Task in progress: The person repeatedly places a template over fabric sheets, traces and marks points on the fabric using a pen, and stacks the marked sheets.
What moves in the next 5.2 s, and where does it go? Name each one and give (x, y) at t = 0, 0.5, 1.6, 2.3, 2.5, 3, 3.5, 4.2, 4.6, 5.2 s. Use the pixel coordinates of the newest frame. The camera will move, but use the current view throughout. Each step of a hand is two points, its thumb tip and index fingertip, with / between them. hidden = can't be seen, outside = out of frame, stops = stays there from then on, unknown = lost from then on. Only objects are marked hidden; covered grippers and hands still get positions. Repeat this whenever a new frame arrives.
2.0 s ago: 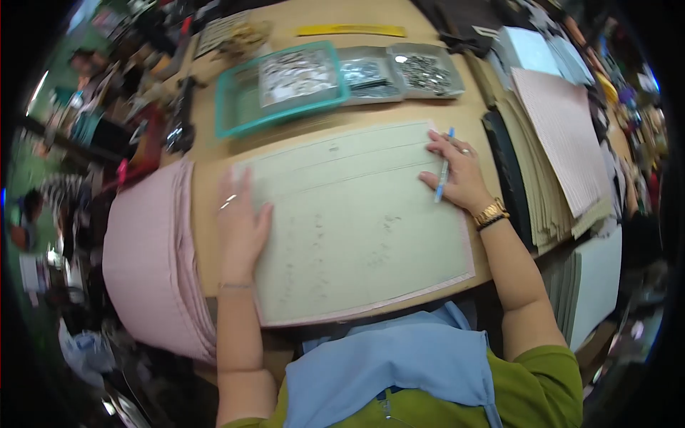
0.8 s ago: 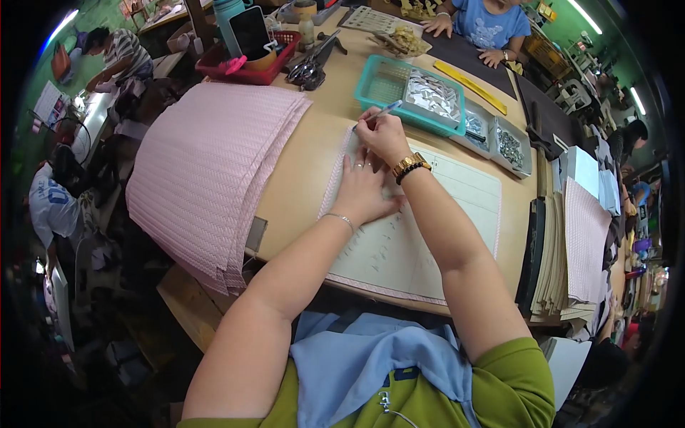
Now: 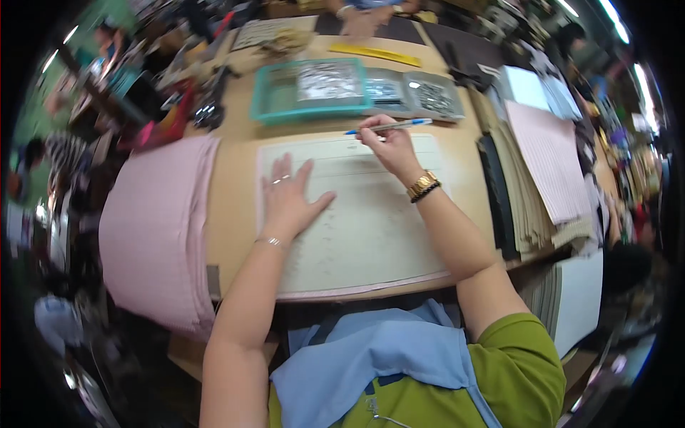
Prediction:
blue ballpoint pen: (389, 126) (466, 132) (469, 126) (371, 122) (369, 124) (370, 122) (372, 123) (369, 167) (306, 291) (327, 285)
left hand: (329, 198)/(306, 161) (432, 187)/(433, 151) (430, 182)/(424, 143) (333, 206)/(321, 163) (332, 205)/(320, 163) (333, 206)/(321, 163) (332, 205)/(320, 163) (328, 214)/(318, 164) stops
right hand: (363, 128)/(362, 128) (447, 130)/(446, 131) (449, 122)/(446, 121) (355, 139)/(358, 138) (354, 140)/(357, 141) (355, 137)/(359, 136) (357, 138)/(362, 139) (340, 191)/(341, 191) (288, 300)/(287, 293) (310, 295)/(306, 290)

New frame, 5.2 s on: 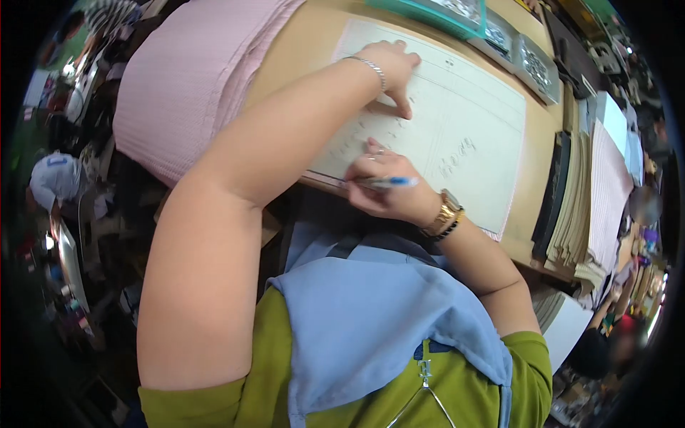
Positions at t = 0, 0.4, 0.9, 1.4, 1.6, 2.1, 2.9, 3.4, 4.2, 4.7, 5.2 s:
pale green cardboard template: (426, 128) (426, 128) (426, 128) (426, 127) (420, 125) (410, 134) (278, 17) (363, 42) (405, 79) (553, 89) (579, 117)
blue ballpoint pen: (380, 183) (520, 239) (523, 244) (526, 239) (510, 220) (517, 212) hidden (603, 227) (588, 203) (604, 256) (606, 267)
pink patterned fabric sheet: (517, 177) (517, 177) (517, 177) (517, 177) (517, 177) (565, 163) (656, 238) (621, 225) (646, 246) stops
left hand: (402, 116)/(410, 61) (400, 113)/(416, 59) (399, 112)/(416, 57) (396, 109)/(382, 50) (379, 98)/(356, 51) (335, 71)/(328, 57) (119, 94)/(133, 60) (191, 58)/(219, 33) (240, 69)/(267, 54) (248, 70)/(198, 50) (224, 59)/(213, 63)
right hand: (353, 188)/(354, 179) (498, 231)/(499, 231) (501, 238)/(501, 237) (520, 219)/(521, 210) (501, 210)/(512, 199) (506, 202)/(520, 192) (659, 219)/(660, 209) (599, 211)/(607, 221) (580, 188)/(591, 164) (607, 223)/(605, 207) (615, 237)/(615, 221)

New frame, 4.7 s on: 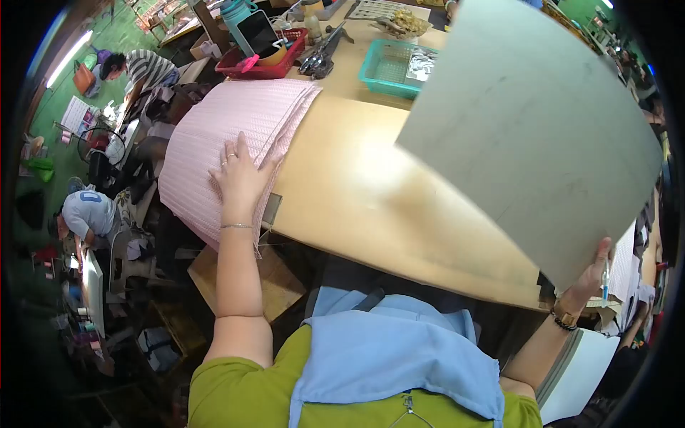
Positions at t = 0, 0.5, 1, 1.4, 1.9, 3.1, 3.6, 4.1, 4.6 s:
pale green cardboard template: (535, 134) (565, 152) (611, 177) (598, 199) (597, 199) (609, 187) (605, 204) (608, 199) (610, 202)
blue ballpoint pen: (606, 276) (612, 286) (624, 298) (616, 299) (615, 297) (620, 299) (621, 308) stops
pink patterned fabric sheet: (223, 150) (237, 153) (430, 209) (423, 200) (433, 203) (446, 211) (446, 208) stops
left hand: (277, 155)/(236, 133) (258, 146)/(249, 147) (367, 213)/(372, 163) (362, 182)/(356, 136) (375, 194)/(356, 148) (392, 244)/(392, 187) unknown
right hand: (603, 244)/(600, 228) (616, 254)/(615, 238) (635, 265)/(633, 249) (629, 257)/(630, 242) (624, 253)/(626, 241) (631, 262)/(633, 249) (633, 263)/(633, 253) (633, 268)/(636, 255) (634, 276)/(635, 264)

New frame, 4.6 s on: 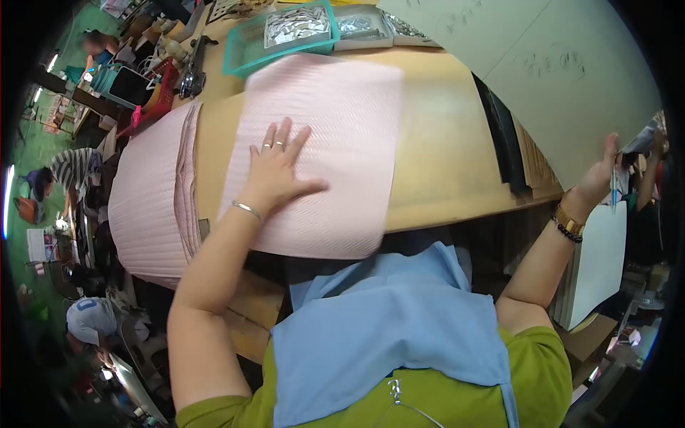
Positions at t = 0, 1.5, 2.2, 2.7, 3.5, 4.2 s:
pale green cardboard template: (546, 64) (535, 39) (526, 55) (413, 70) (335, 131) (338, 144)
blue ballpoint pen: (614, 184) (609, 177) (606, 177) (568, 136) (456, 141) (455, 146)
pink patterned fabric sheet: (319, 155) (330, 153) (364, 227) stops
left hand: (324, 189)/(303, 130) (336, 180)/(289, 138) (333, 180)/(288, 142) (356, 167)/(310, 136) (256, 140)/(245, 133) (260, 158)/(245, 146)
right hand: (615, 137)/(610, 123) (609, 122)/(603, 108) (600, 134)/(591, 121) (543, 98)/(527, 86) (434, 129)/(434, 119) (435, 150)/(445, 124)

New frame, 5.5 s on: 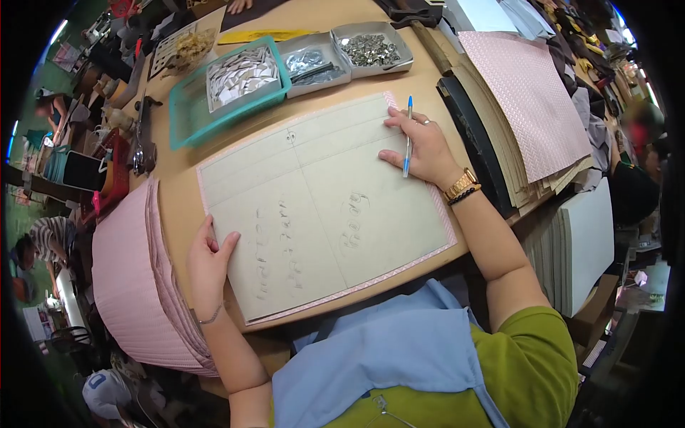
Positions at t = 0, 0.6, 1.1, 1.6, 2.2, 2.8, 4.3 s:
left hand: (236, 237)/(208, 217) (238, 235)/(211, 215) (237, 238)/(209, 217) (235, 236)/(210, 215) (237, 237)/(210, 215) (235, 236)/(210, 218) (289, 221)/(247, 181)
right hand: (385, 155)/(392, 123) (386, 151)/(392, 121) (385, 153)/(388, 122) (383, 154)/(388, 124) (386, 155)/(393, 124) (385, 154)/(392, 123) (382, 120)/(381, 103)

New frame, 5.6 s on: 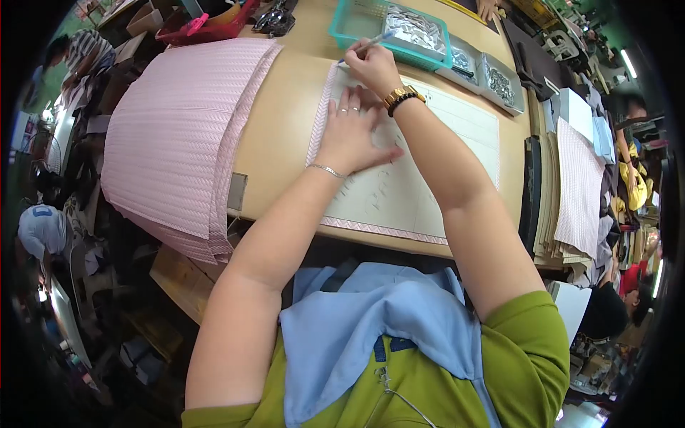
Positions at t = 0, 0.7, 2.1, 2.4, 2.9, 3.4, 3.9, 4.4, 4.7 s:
blue ballpoint pen: (366, 47) (363, 46) (522, 130) (522, 130) (508, 103) (456, 84) stops
left hand: (398, 155)/(376, 103) (398, 152)/(375, 102) (486, 157)/(491, 133) (486, 156)/(492, 133) (427, 133)/(425, 96) unknown
right hand: (348, 53)/(351, 56) (343, 57)/(348, 58) (508, 124)/(506, 125) (508, 125)/(506, 126) (489, 96)/(485, 95) (441, 89)/(441, 92) stops

